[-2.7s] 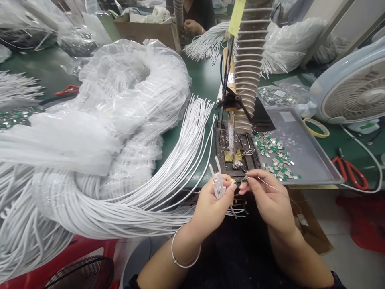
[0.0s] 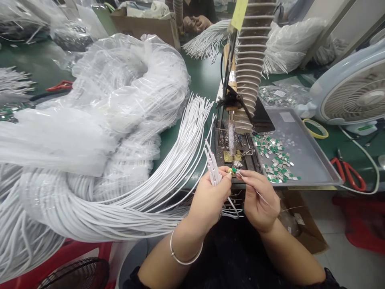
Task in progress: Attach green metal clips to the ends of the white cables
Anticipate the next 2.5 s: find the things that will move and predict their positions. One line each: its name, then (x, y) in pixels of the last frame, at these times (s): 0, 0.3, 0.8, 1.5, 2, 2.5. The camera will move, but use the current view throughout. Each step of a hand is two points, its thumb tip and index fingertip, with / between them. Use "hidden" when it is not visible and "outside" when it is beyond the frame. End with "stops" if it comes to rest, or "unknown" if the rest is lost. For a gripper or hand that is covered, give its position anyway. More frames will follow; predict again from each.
right hand: (246, 187)/(241, 180) (245, 181)/(238, 176) (245, 178)/(238, 174) (243, 178)/(238, 173) (243, 176)/(237, 172) (245, 181)/(238, 174)

